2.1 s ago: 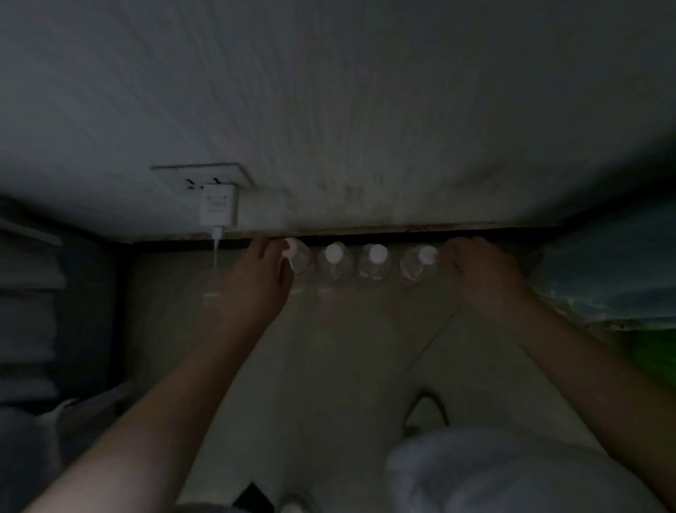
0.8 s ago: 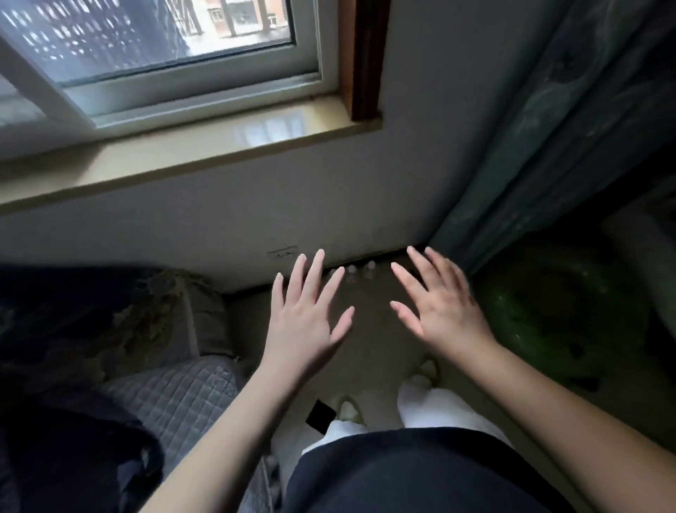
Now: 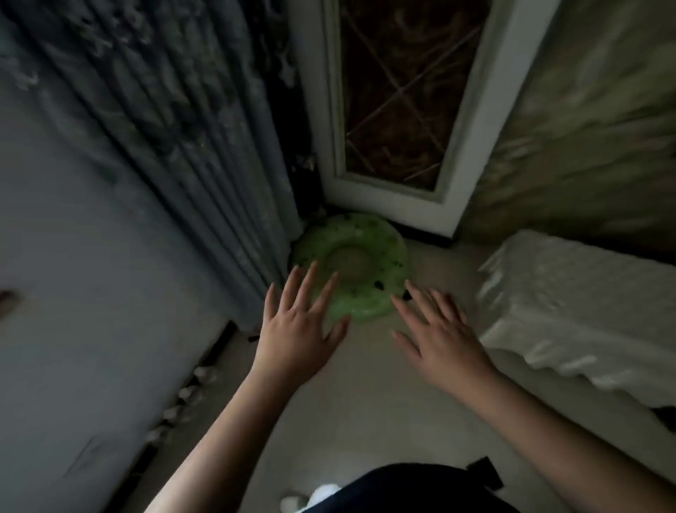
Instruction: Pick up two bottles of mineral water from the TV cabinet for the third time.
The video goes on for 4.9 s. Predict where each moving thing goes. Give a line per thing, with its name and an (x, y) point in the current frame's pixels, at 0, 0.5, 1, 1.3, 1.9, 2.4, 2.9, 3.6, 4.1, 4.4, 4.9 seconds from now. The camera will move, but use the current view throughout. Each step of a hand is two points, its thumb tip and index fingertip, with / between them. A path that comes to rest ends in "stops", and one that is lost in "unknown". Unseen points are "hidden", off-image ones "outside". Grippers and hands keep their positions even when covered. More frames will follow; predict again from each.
left hand: (346, 318)/(334, 277) (550, 273)/(537, 242) outside outside outside outside outside outside outside outside outside
right hand: (394, 327)/(399, 300) (588, 283)/(595, 262) outside outside outside outside outside outside outside outside outside

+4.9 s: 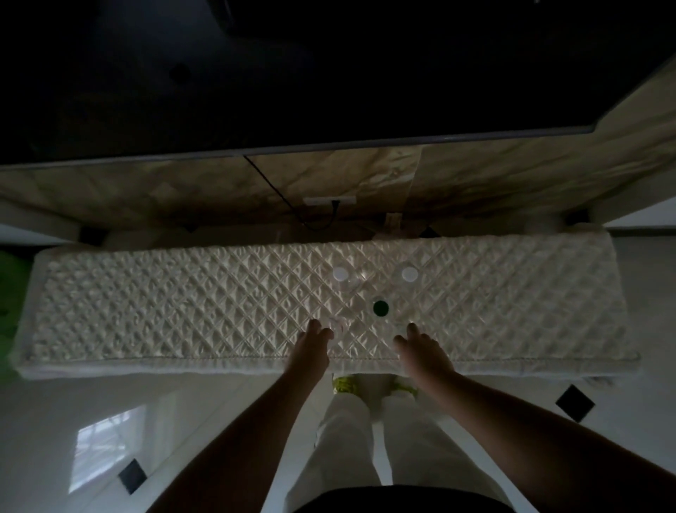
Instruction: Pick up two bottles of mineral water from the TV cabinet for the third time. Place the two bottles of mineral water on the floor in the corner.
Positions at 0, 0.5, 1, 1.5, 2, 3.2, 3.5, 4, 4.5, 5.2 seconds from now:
clear water bottle with white cap and red label: (332, 334) (318, 340) (309, 365) (195, 506) outside outside outside outside outside outside
clear water bottle with white cap and red label: (401, 341) (415, 349) (399, 359) (282, 452) outside outside outside outside outside outside
left hand: (320, 355)/(332, 336) (313, 350)/(320, 335) (301, 383)/(303, 361) outside/(165, 501) outside outside outside outside outside outside
right hand: (409, 356)/(399, 339) (434, 379)/(420, 356) (404, 376)/(395, 363) (268, 471)/(250, 456) outside outside outside outside outside outside

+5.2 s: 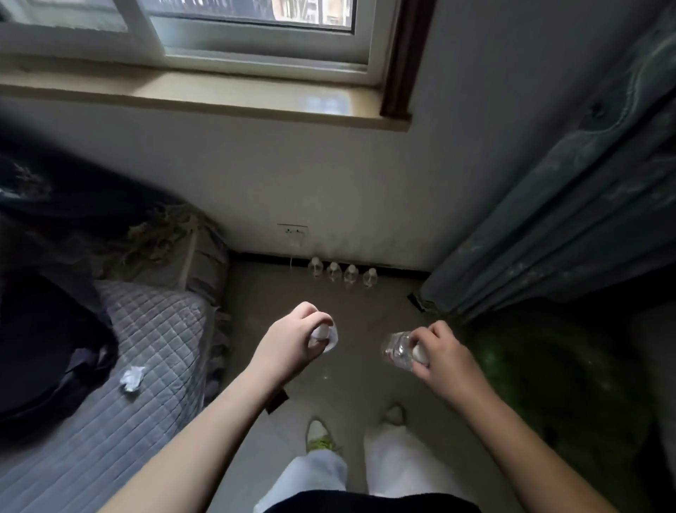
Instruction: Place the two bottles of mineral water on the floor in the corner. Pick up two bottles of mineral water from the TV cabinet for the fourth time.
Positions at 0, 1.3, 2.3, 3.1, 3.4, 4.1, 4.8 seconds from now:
clear water bottle with white cap and red label: (325, 335) (351, 295) stops
clear water bottle with white cap and red label: (404, 350) (373, 298) stops
left hand: (324, 344)/(330, 326) (353, 296)/(355, 288) (347, 298)/(354, 283) (352, 290)/(351, 271) (333, 274)/(329, 252) (363, 335)/(364, 271) outside
right hand: (410, 361)/(413, 347) (372, 300)/(371, 293) (369, 292)/(370, 288) (373, 298)/(372, 279) (361, 289)/(365, 264) (445, 350)/(462, 302) outside

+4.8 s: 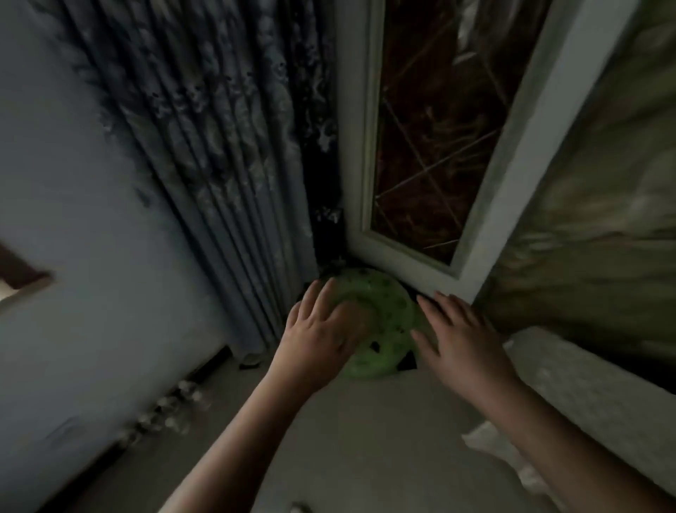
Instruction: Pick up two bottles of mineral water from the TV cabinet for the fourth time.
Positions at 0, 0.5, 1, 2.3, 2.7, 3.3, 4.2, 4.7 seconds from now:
left hand: (359, 330)/(351, 305) (539, 319)/(540, 293) outside outside outside outside outside outside
right hand: (413, 329)/(421, 300) (605, 343)/(623, 323) outside unknown

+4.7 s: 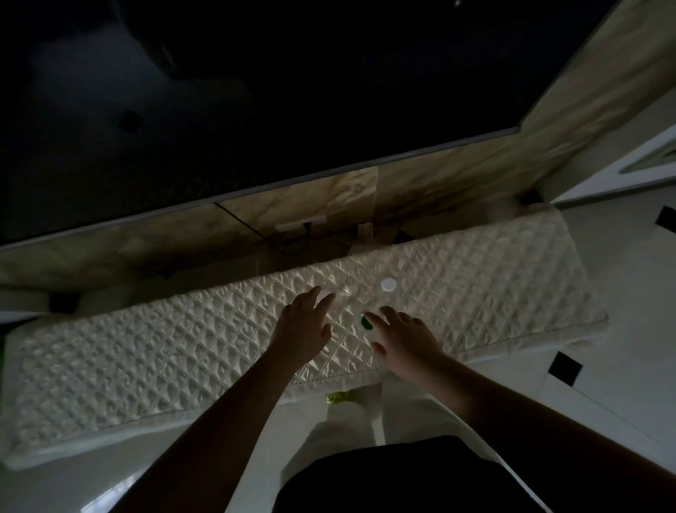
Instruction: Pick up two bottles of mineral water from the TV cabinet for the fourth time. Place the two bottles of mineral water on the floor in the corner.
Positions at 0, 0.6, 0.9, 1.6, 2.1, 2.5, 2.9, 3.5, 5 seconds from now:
clear water bottle with white cap and red label: (328, 297) (333, 302) (323, 310) (287, 363) (248, 443) outside outside outside outside
clear water bottle with green cap: (367, 323) (366, 320) (371, 326) (359, 345) (312, 379) outside outside outside outside
left hand: (328, 324)/(331, 293) (322, 319)/(332, 300) (314, 321)/(320, 317) (274, 373)/(279, 354) (233, 480)/(220, 447) outside outside outside outside
right hand: (370, 341)/(366, 307) (374, 337)/(361, 316) (374, 337)/(365, 322) (347, 369)/(342, 344) (298, 439)/(282, 413) outside outside outside outside

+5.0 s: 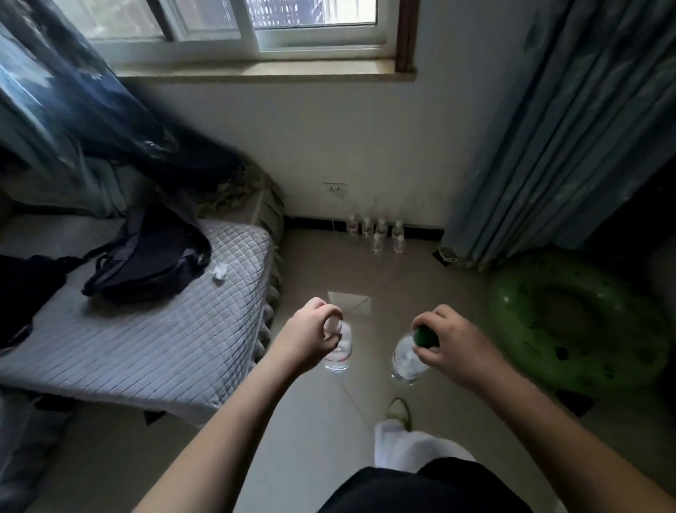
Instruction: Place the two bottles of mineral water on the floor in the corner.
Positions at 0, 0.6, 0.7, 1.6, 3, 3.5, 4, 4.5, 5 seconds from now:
clear water bottle with white cap and red label: (337, 344) (329, 225) (323, 217) (327, 198) (347, 233) stops
clear water bottle with green cap: (412, 354) (382, 216) (370, 208) (349, 189) (360, 233) (359, 230) stops
left hand: (337, 334)/(342, 323) (326, 222)/(328, 213) (321, 214)/(324, 207) (324, 203)/(327, 197) (348, 236)/(351, 231) (350, 232)/(353, 225) (344, 228)/(348, 221) (342, 207)/(343, 197) (327, 149)/(325, 138)
right hand: (412, 347)/(413, 328) (388, 225)/(385, 214) (376, 217)/(373, 207) (350, 199)/(350, 194) (359, 239)/(359, 234) (361, 233)/(362, 229) (354, 227)/(355, 219) (360, 208)/(361, 201) (345, 157)/(350, 149)

